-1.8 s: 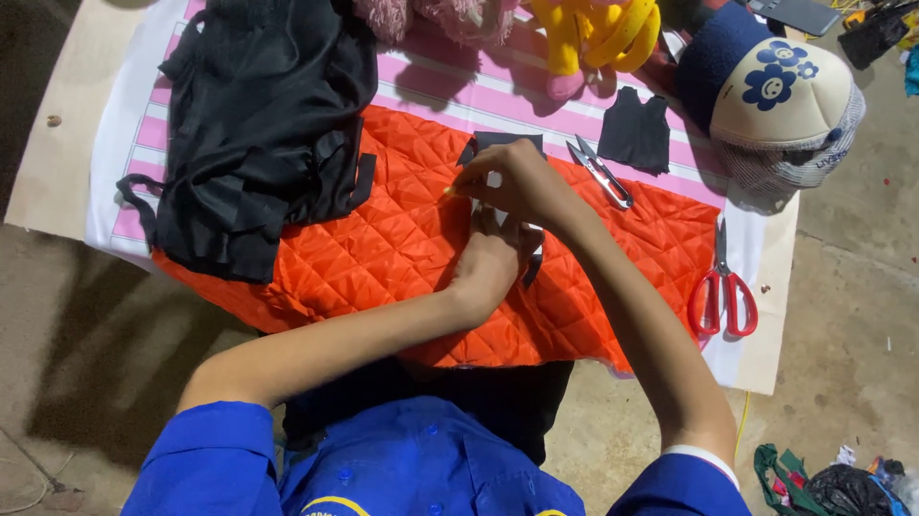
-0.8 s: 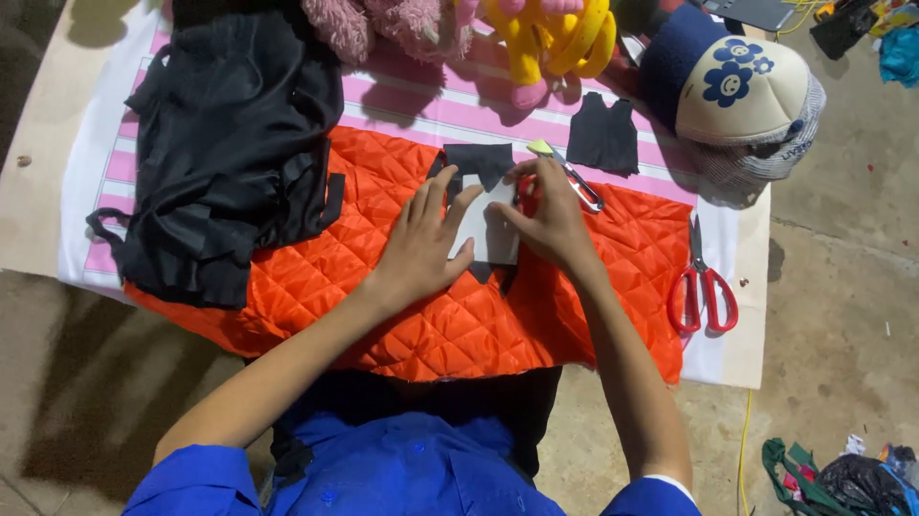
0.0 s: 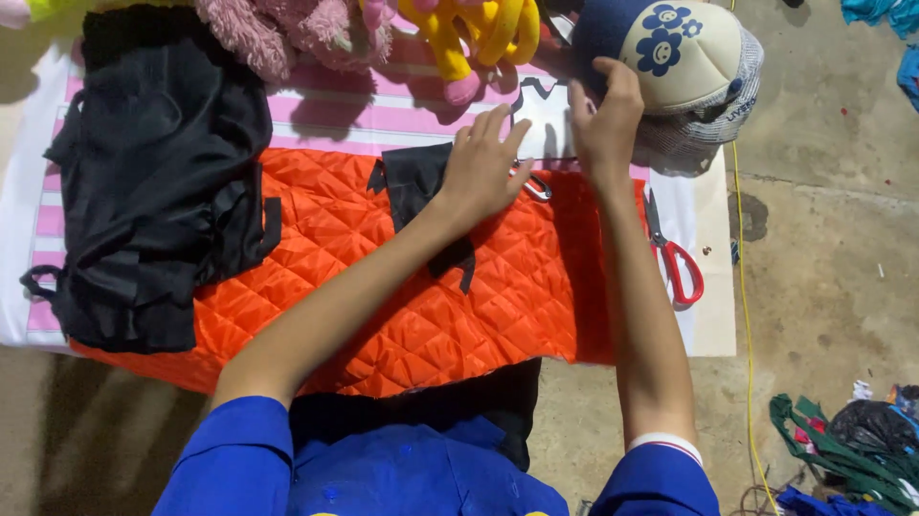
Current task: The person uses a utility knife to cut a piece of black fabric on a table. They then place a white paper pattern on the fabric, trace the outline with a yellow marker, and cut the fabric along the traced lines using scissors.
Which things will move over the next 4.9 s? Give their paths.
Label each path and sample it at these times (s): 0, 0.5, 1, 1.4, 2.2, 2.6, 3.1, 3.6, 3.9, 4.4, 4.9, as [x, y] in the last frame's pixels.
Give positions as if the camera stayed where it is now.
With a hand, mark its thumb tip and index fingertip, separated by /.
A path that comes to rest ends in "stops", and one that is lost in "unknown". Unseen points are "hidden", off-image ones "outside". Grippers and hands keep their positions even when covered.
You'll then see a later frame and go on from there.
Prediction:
yellow tailor's chalk: hidden hidden [529, 118] [561, 98] stops
red-handled scissors: [665, 252] [665, 252] [665, 252] [665, 252] [668, 252] [603, 214] [603, 208] [622, 228] stops
metal thread snips: [531, 183] [531, 183] [531, 183] [531, 183] [531, 183] [531, 183] [531, 183] [531, 183] [531, 183] [493, 165] [466, 121]
left hand: [530, 158]/[526, 124] [478, 152]/[482, 147] [531, 114]/[531, 103] [562, 142]/[552, 130] [662, 246]/[653, 205] [600, 244]/[581, 234] [588, 240]/[583, 232] [547, 234]/[548, 223] [422, 212]/[399, 202] [406, 205]/[391, 206] [436, 167]/[439, 157]
right hand: [576, 81]/[593, 63] [532, 138]/[541, 133] [528, 127]/[532, 111] [605, 155]/[612, 148] [678, 230]/[687, 233] [616, 199]/[621, 203] [619, 205]/[629, 197] [556, 191]/[569, 189] [486, 206]/[502, 199] [501, 183]/[511, 179] [471, 110]/[469, 112]

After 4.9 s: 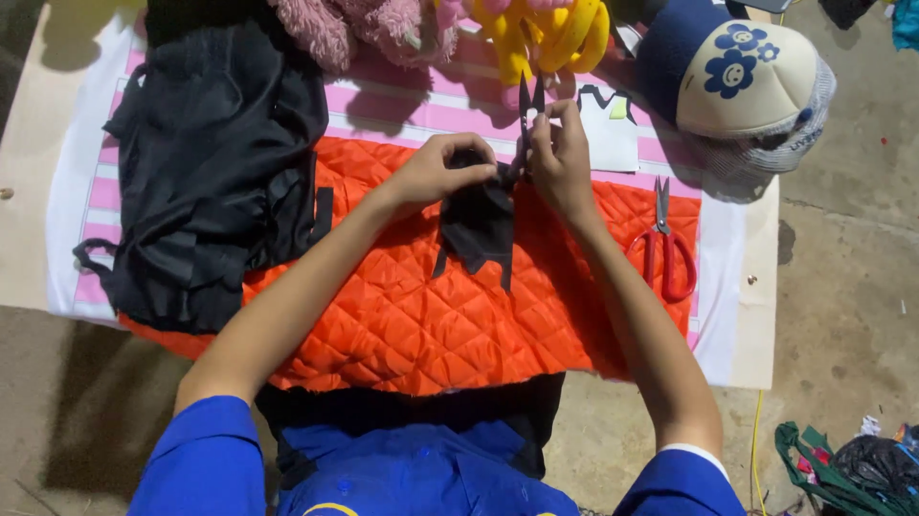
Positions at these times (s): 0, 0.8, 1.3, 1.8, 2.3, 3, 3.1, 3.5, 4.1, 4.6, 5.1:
metal thread snips: [530, 126] [543, 141] [542, 135] [532, 137] [520, 136] [518, 149] [518, 152] [514, 154] [512, 153] [509, 150] [508, 142]
small black fabric piece with straps: [478, 212] [470, 178] [472, 184] [464, 180] [457, 170] [462, 168] [462, 169] [465, 163] stops
left hand: [496, 171]/[499, 160] [487, 163]/[484, 112] [490, 177]/[499, 150] [483, 146]/[487, 127] [470, 133]/[462, 108] [486, 157]/[479, 117] [486, 159]/[479, 120] stops
right hand: [539, 116]/[535, 117] [503, 158]/[533, 140] [509, 156]/[533, 142] [512, 149]/[528, 144] [527, 127]/[511, 171] [522, 148]/[526, 190] [521, 147]/[523, 190] [522, 160]/[503, 177] [516, 159]/[496, 171] [512, 157]/[512, 196] [508, 149]/[524, 196]

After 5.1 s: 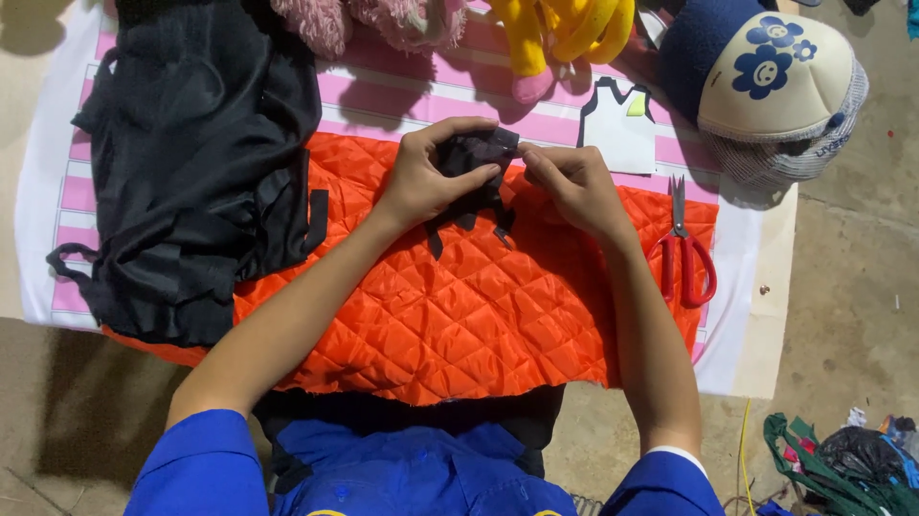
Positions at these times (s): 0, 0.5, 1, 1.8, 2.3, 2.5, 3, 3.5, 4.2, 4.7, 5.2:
metal thread snips: [524, 152] [518, 160] [515, 159] [517, 159] [513, 157] [513, 157] [519, 162] [519, 161] [526, 142] [542, 156] [556, 145]
small black fabric piece with straps: [474, 171] [474, 171] [473, 172] [474, 170] [473, 170] [474, 170] [477, 173] [476, 172] [469, 173] [476, 192] [478, 185]
left hand: [500, 171]/[497, 119] [501, 173]/[499, 121] [501, 173]/[500, 120] [502, 174]/[498, 118] [501, 173]/[497, 117] [500, 174]/[498, 118] [502, 181]/[502, 124] [501, 178]/[501, 123] [477, 147]/[472, 100] [496, 175]/[494, 113] [493, 162]/[504, 141]
right hand: [520, 153]/[535, 205] [515, 158]/[528, 207] [515, 158]/[518, 206] [516, 155]/[530, 210] [516, 157]/[528, 210] [517, 158]/[527, 208] [522, 164]/[507, 189] [523, 161]/[504, 175] [535, 145]/[512, 163] [503, 168]/[507, 159] [525, 158]/[525, 156]

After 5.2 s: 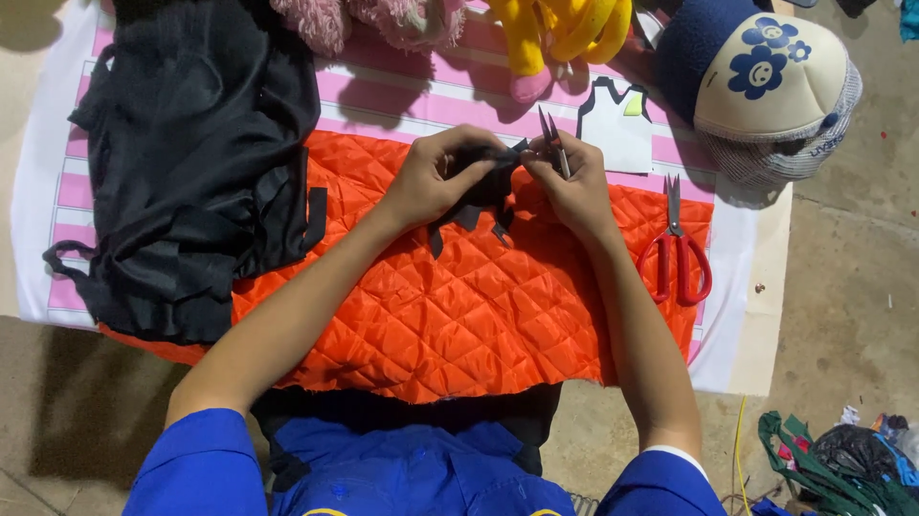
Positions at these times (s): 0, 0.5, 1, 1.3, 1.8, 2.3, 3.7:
metal thread snips: [556, 145] [542, 143] [522, 166] [516, 162] [517, 162] [514, 175] [506, 179]
left hand: [493, 161]/[505, 140] [494, 157]/[489, 120] [490, 150]/[483, 110] [492, 156]/[486, 114] [493, 166]/[493, 124] [495, 182]/[502, 138] [493, 187]/[504, 142]
right hand: [524, 157]/[525, 155] [546, 147]/[524, 142] [527, 164]/[506, 171] [527, 157]/[504, 164] [523, 162]/[500, 165] [523, 175]/[498, 185] [518, 186]/[498, 180]

